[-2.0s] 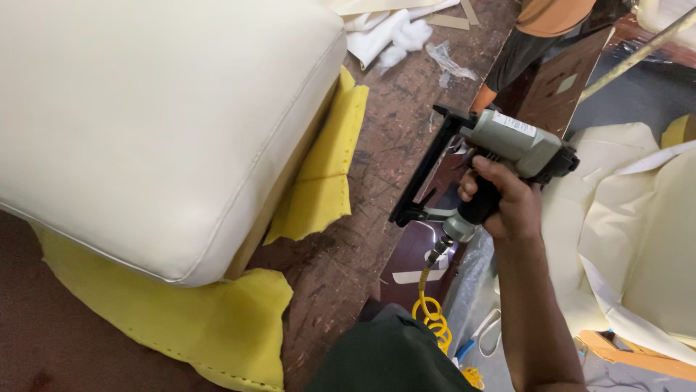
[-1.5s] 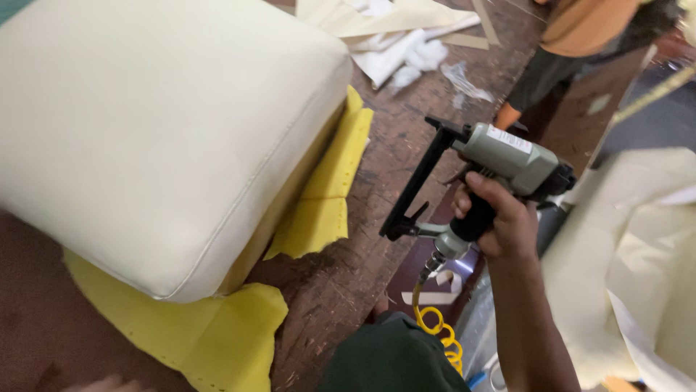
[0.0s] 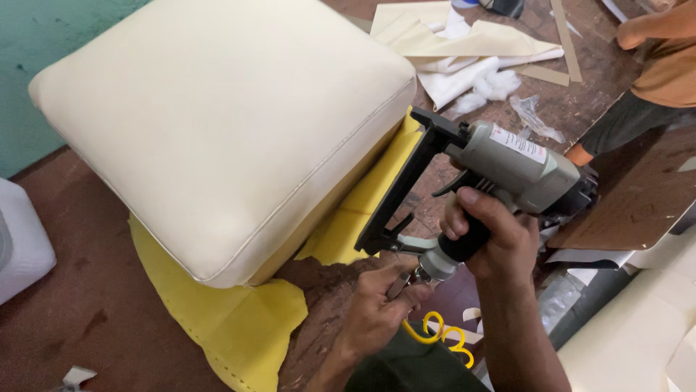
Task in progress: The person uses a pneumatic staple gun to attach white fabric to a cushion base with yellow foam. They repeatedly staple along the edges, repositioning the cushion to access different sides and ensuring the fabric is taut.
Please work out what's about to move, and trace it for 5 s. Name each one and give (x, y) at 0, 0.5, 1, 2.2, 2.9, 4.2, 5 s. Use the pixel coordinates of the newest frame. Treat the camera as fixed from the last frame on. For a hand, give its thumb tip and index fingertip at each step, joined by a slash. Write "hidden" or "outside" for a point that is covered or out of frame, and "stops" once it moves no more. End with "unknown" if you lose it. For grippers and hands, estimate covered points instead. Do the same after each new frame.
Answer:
gray and black pneumatic staple gun: (492, 180) (489, 181) (492, 167) (489, 189) (491, 195) (503, 179) (514, 187)
yellow coiled air hose: (440, 332) (447, 336) (442, 332) (450, 330) (442, 324) (446, 328) (459, 343)
strip of metal staples: (398, 286) (397, 292) (393, 286) (391, 291) (396, 285) (327, 292) (327, 292)
left hand: (428, 290)/(427, 271) (424, 290)/(423, 282) (412, 288)/(416, 256) (416, 284)/(410, 261) (421, 291)/(411, 264) (441, 283)/(430, 262) (454, 310)/(443, 287)
right hand: (470, 195)/(462, 168) (459, 197)/(455, 174) (464, 178)/(469, 153) (463, 196)/(468, 173) (465, 205)/(462, 181) (482, 188)/(472, 161) (486, 202)/(474, 180)

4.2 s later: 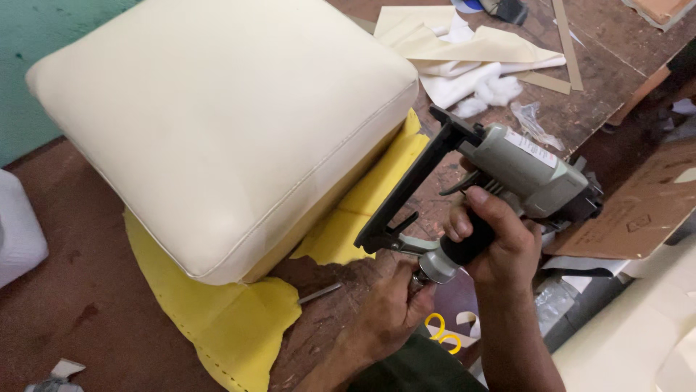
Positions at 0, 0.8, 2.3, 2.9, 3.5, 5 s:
gray and black pneumatic staple gun: (500, 185) (512, 193) (555, 257) (543, 223) (526, 223) (643, 179)
yellow coiled air hose: (439, 333) (451, 349) (464, 370) (459, 349) (472, 361) (464, 342)
left hand: (435, 287)/(425, 266) (448, 315)/(438, 291) (485, 384)/(477, 383) (477, 354)/(469, 343) (457, 353)/(466, 357) (460, 366)/(453, 340)
right hand: (480, 194)/(470, 166) (483, 208)/(472, 186) (523, 274)/(508, 233) (512, 249)/(499, 204) (499, 246)/(486, 209) (611, 193)/(610, 188)

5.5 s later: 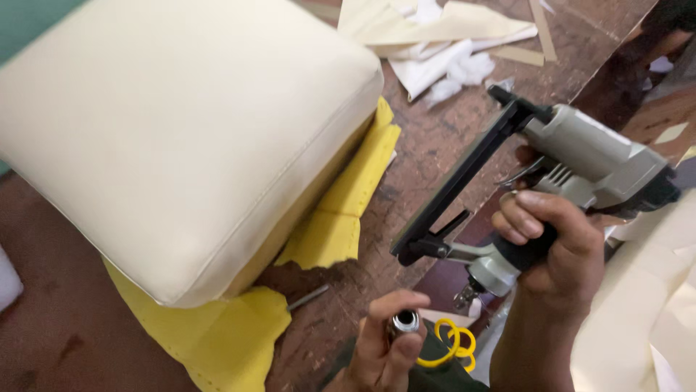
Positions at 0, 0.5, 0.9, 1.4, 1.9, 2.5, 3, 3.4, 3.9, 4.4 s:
gray and black pneumatic staple gun: (560, 180) (550, 172) (568, 147) (568, 130) (578, 109) (523, 152) (520, 187) (531, 200) (537, 211) (549, 182)
yellow coiled air hose: (448, 343) (448, 353) (451, 347) (443, 338) (438, 326) (451, 336) (463, 344) (463, 336) (455, 342) (461, 354)
left hand: (411, 341)/(416, 300) (400, 341)/(415, 287) (391, 331)/(409, 305) (404, 307)/(415, 282) (387, 287)/(397, 266) (439, 312)/(436, 289) (455, 343)/(449, 316) (472, 356)/(463, 326) (486, 366)/(469, 328) (464, 330)/(458, 316)
right hand: (537, 195)/(529, 182) (513, 196)/(511, 147) (528, 168)/(522, 117) (529, 157)/(514, 105) (532, 146)/(526, 78) (479, 200)/(466, 135) (483, 230)/(472, 186) (494, 236)/(484, 186) (506, 249)/(490, 204) (514, 218)/(505, 170)

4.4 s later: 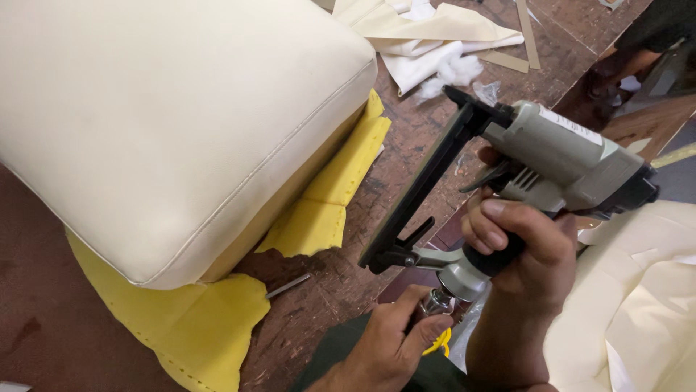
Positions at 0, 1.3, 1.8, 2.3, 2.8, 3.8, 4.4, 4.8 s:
gray and black pneumatic staple gun: (533, 176) (490, 161) (469, 178) (385, 243) (276, 273) (316, 254) (286, 267) (257, 270)
yellow coiled air hose: (439, 342) (430, 325) (437, 317) (422, 325) (378, 339) outside outside outside
left hand: (444, 318)/(438, 306) (437, 283)/(445, 279) (418, 296)/(404, 267) (266, 285)/(249, 279) (217, 240)/(154, 222) (212, 245)/(141, 215) (201, 241)/(127, 218) (191, 251)/(119, 219)
right hand: (499, 210)/(492, 164) (459, 193)/(450, 150) (448, 210)/(455, 177) (375, 258)/(372, 244) (279, 293)/(278, 270) (306, 266)/(309, 243) (275, 271)/(272, 260) (250, 286)/(252, 270)

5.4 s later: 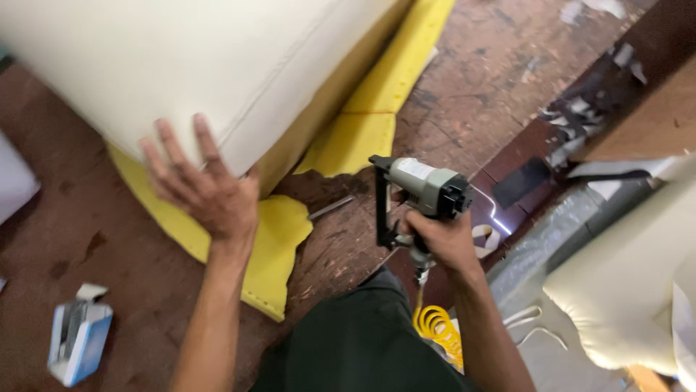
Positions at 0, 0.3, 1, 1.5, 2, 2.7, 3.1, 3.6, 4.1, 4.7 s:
gray and black pneumatic staple gun: (419, 194) (355, 178) (284, 174) (286, 169) (290, 163) (289, 159) (290, 161) (273, 180) (317, 162) (388, 190)
yellow coiled air hose: (438, 330) (425, 252) (453, 288) (449, 283) (445, 284) (452, 294) (448, 293) (448, 287) (451, 306) (472, 328)
left hand: (255, 156)/(195, 125) (263, 164)/(195, 121) (235, 145)/(154, 109) (237, 147)/(152, 109) (234, 149)/(153, 111) (232, 150)/(149, 107) (222, 155)/(153, 113) (197, 160)/(149, 114) (208, 158)/(118, 99) (236, 157)/(191, 92)
right hand: (404, 212)/(405, 185) (349, 199)/(352, 175) (287, 190)/(289, 159) (288, 183)/(291, 153) (294, 179)/(293, 147) (294, 173)/(295, 142) (294, 179)/(294, 142) (282, 196)/(282, 159) (318, 184)/(321, 171) (378, 206)/(389, 183)

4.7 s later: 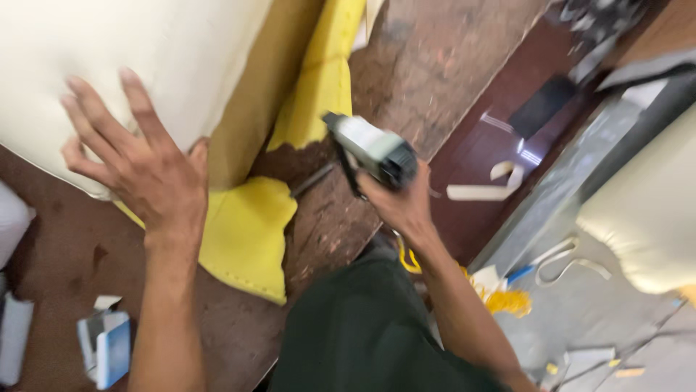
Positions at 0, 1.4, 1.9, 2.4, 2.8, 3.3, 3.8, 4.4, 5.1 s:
gray and black pneumatic staple gun: (368, 150) (559, 120) (471, 126) (409, 130) (458, 113) (462, 143) (458, 132) (439, 90) (408, 114)
yellow coiled air hose: (478, 289) (414, 262) (399, 252) (385, 241) (391, 260) (391, 267) (390, 268) hidden hidden
blue and white staple box: (104, 346) (104, 346) (124, 313) (144, 309) (83, 352) stops
strip of metal staples: hidden hidden hidden hidden (193, 253) (295, 209) hidden hidden hidden
left hand: (202, 144)/(120, 83) (371, 236)/(341, 201) (114, 312)/(114, 308) (114, 312)/(116, 318) (180, 269)/(163, 259) (305, 214)/(302, 186) (288, 239)/(312, 194) (304, 197)/(336, 174) (359, 182)/(325, 152)
right hand: (359, 171)/(368, 142) (570, 145)/(561, 99) unknown

